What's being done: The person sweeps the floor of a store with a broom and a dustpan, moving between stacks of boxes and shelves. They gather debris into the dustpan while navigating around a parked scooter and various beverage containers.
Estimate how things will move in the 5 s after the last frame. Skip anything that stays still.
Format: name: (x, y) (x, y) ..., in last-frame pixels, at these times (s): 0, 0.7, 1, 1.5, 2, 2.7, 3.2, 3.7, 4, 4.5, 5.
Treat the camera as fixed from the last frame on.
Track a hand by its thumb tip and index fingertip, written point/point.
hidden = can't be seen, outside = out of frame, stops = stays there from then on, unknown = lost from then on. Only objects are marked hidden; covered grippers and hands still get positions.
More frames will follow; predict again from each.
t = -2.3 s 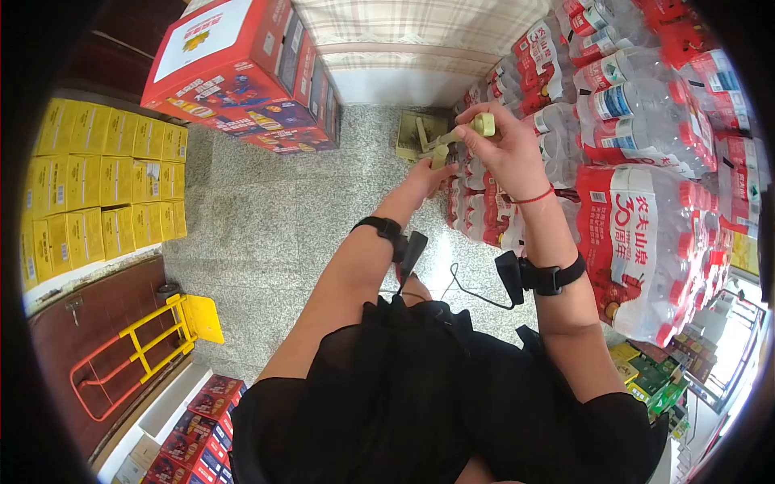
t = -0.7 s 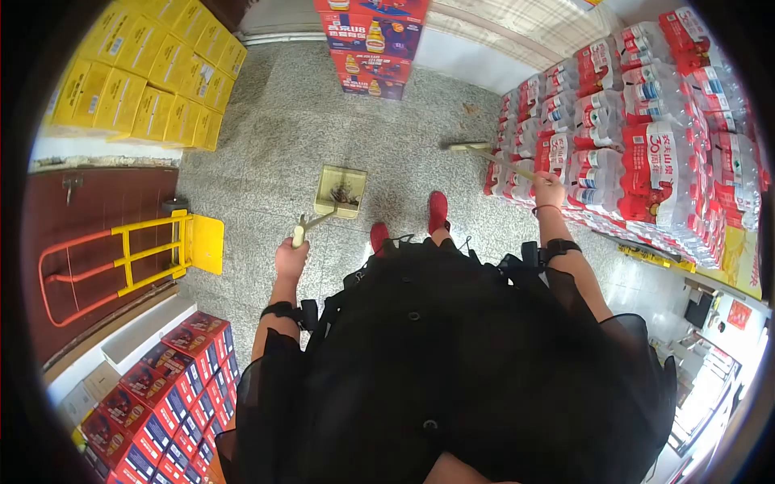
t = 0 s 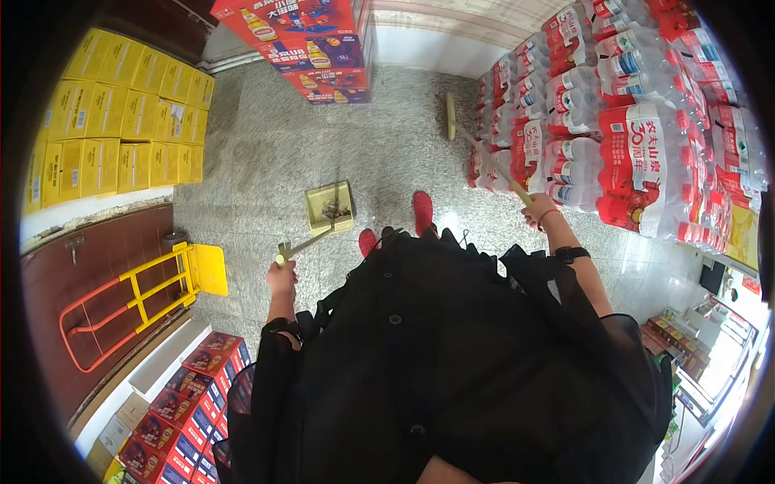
pale green broom: (480, 148) (474, 104) (434, 136) (382, 199) (432, 97) (365, 207) (408, 207) (425, 214) (382, 245) (422, 253) (387, 263)
pale green long-handled dustpan: (327, 213) (348, 180) (343, 194) (328, 212) (331, 202) (318, 219) (316, 234) (330, 234) (336, 239) (335, 260) (305, 284)
left hand: (293, 263)/(291, 264) (304, 241)/(299, 242) (309, 245)/(303, 244) (304, 258)/(299, 255) (310, 256)/(303, 261) (306, 254)/(301, 258) (302, 263)/(295, 263) (305, 270)/(298, 268) (317, 266)/(308, 260) (315, 279)/(306, 275) (293, 305)/(285, 301)
right hand: (518, 211)/(521, 211) (491, 155)/(491, 143) (455, 189)/(455, 174) (447, 237)/(440, 218) (455, 135)/(455, 131) (419, 251)/(408, 226) (454, 276)/(457, 250) (425, 260)/(427, 253) (420, 291)/(418, 266) (468, 312)/(472, 287) (413, 302)/(416, 292)

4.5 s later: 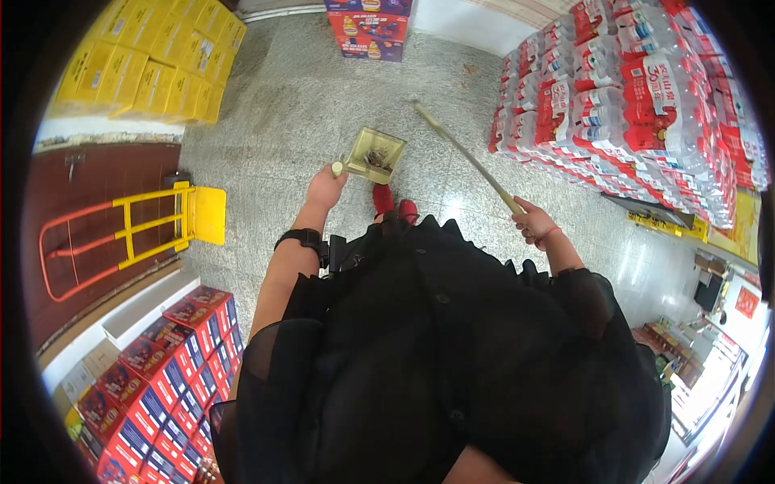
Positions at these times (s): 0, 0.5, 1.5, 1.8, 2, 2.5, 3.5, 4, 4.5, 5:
pale green broom: (467, 156) (430, 163) (340, 125) (278, 154) (254, 168) (277, 60) (251, 39) (267, 30) (227, 40) outside
pale green long-handled dustpan: (372, 157) (332, 184) (235, 204) (226, 202) (227, 196) (232, 156) (238, 109) (231, 95) (215, 89) (217, 78)
left hand: (346, 175)/(334, 173) (312, 207)/(302, 205) (230, 236)/(226, 238) (219, 228)/(217, 230) (219, 219)/(217, 222) (222, 189)/(220, 197) (228, 133)/(227, 144) (222, 120)/(222, 130) (205, 112)/(203, 122) (206, 111)/(204, 119)
right hand: (514, 219)/(514, 200) (453, 208)/(457, 200) (359, 145)/(366, 145) (313, 179)/(319, 160) (293, 177)/(298, 162) (310, 62)/(315, 57) (295, 16)/(291, 20) (296, 41)/(295, 40) (265, 9)/(265, 13) outside

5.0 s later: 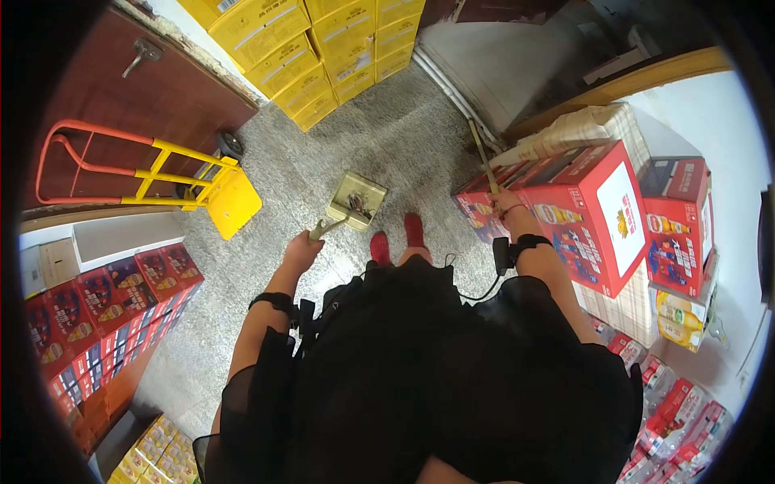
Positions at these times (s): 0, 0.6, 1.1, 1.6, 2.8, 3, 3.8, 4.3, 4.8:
pale green broom: (483, 157) (403, 179) (437, 77) (405, 124) (354, 135) (320, 202) (277, 183) (266, 284) (223, 186)
pale green long-handled dustpan: (355, 203) (362, 190) (356, 186) (351, 190) (322, 211) (307, 231) (264, 301) (255, 315) (239, 299)
left hand: (321, 242)/(311, 240) (336, 219)/(324, 218) (329, 238)/(320, 242) (329, 238)/(319, 243) (316, 258)/(307, 262) (303, 271)/(294, 275) (276, 343)/(274, 347) (261, 347)/(261, 351) (250, 342)/(250, 345)
right hand: (486, 195)/(486, 188) (458, 201)/(449, 189) (463, 103)/(464, 99) (449, 159)/(433, 140) (397, 164)/(388, 148) (390, 199)/(371, 189) (307, 200)/(307, 179) (306, 266)/(294, 253) (252, 177)/(256, 160)

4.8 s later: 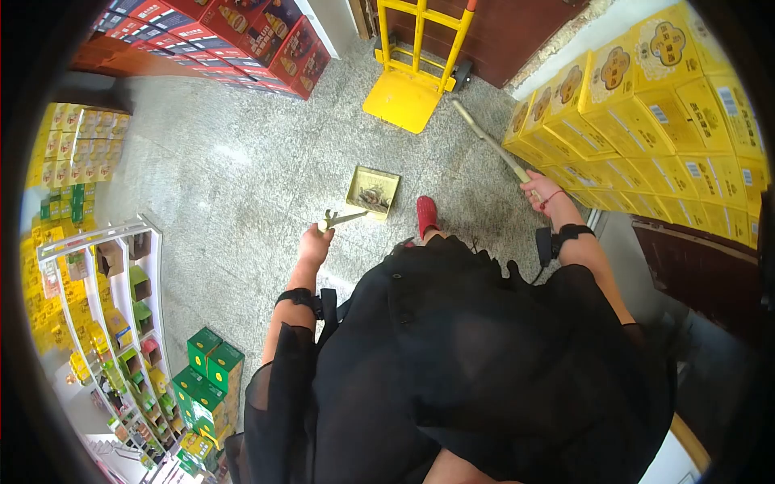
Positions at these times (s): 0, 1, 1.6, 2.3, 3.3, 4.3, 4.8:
pale green broom: (492, 143) (412, 149) (376, 97) (301, 111) (305, 58) (278, 84) (279, 95)
pale green long-handled dustpan: (369, 196) (357, 172) (299, 155) (261, 141) (266, 101) (249, 117) (224, 144)
left hand: (331, 230)/(324, 229) (332, 189)/(323, 195) (278, 178)/(273, 182) (242, 162)/(239, 164) (242, 133)/(236, 141) (227, 141)/(225, 147) (200, 174)/(198, 174)
right hand: (523, 185)/(526, 172) (493, 158)/(479, 144) (398, 128)/(401, 120) (350, 130)/(356, 119) (346, 60)/(347, 58) (320, 81)/(323, 76) (282, 133)/(290, 120)

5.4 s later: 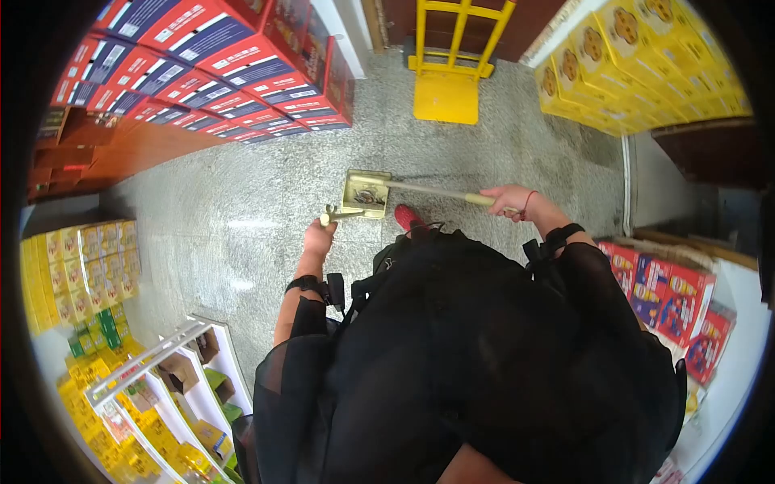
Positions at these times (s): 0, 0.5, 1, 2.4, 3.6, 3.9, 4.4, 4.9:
pale green broom: (419, 189) (524, 217) (449, 257) (408, 341) (451, 425) (467, 441) (476, 450) (432, 438)
pale green long-handled dustpan: (362, 198) (399, 233) (407, 249) (375, 308) (437, 392) (440, 393) (442, 403) (432, 394)
left hand: (335, 225)/(330, 225) (363, 261)/(353, 257) (372, 278)/(365, 275) (340, 319)/(335, 310) (408, 388)/(406, 380) (405, 390)/(404, 381) (406, 405)/(404, 396) (395, 390)/(394, 382)
right hand: (493, 215)/(481, 199) (519, 252)/(522, 251) (478, 308)/(472, 291) (415, 389)/(424, 370) (436, 452)/(446, 439) (448, 472)/(456, 461) (457, 452)/(456, 453) (410, 458)/(421, 446)

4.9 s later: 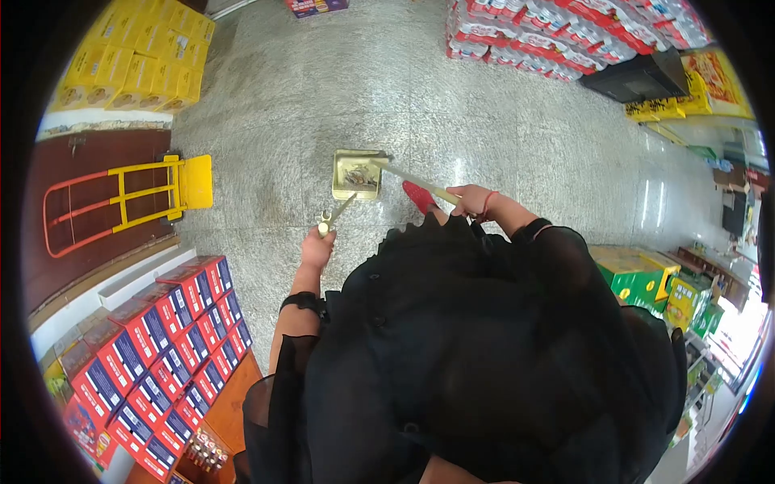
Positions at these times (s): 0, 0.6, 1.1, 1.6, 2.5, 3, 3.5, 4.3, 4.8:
pale green broom: (406, 177) (498, 193) (436, 228) (490, 236) (521, 264) (551, 253) (553, 295) (469, 380) (536, 345)
pale green long-handled dustpan: (355, 180) (365, 217) (369, 224) (395, 226) (470, 263) (450, 290) (443, 338) (435, 369) (457, 383)
left hand: (331, 234)/(324, 235) (324, 256)/(318, 252) (337, 263)/(331, 258) (357, 265)/(350, 259) (458, 295)/(445, 287) (436, 325)/(425, 319) (424, 369)/(415, 363) (427, 389)/(418, 383) (448, 400)/(440, 394)
right hand: (454, 214)/(441, 193) (510, 247)/(519, 229) (459, 291)/(462, 267) (520, 305)/(522, 280) (560, 306)/(555, 282) (590, 293)/(588, 273) (554, 308)/(556, 310) (516, 394)/(514, 376) (550, 372)/(555, 352)

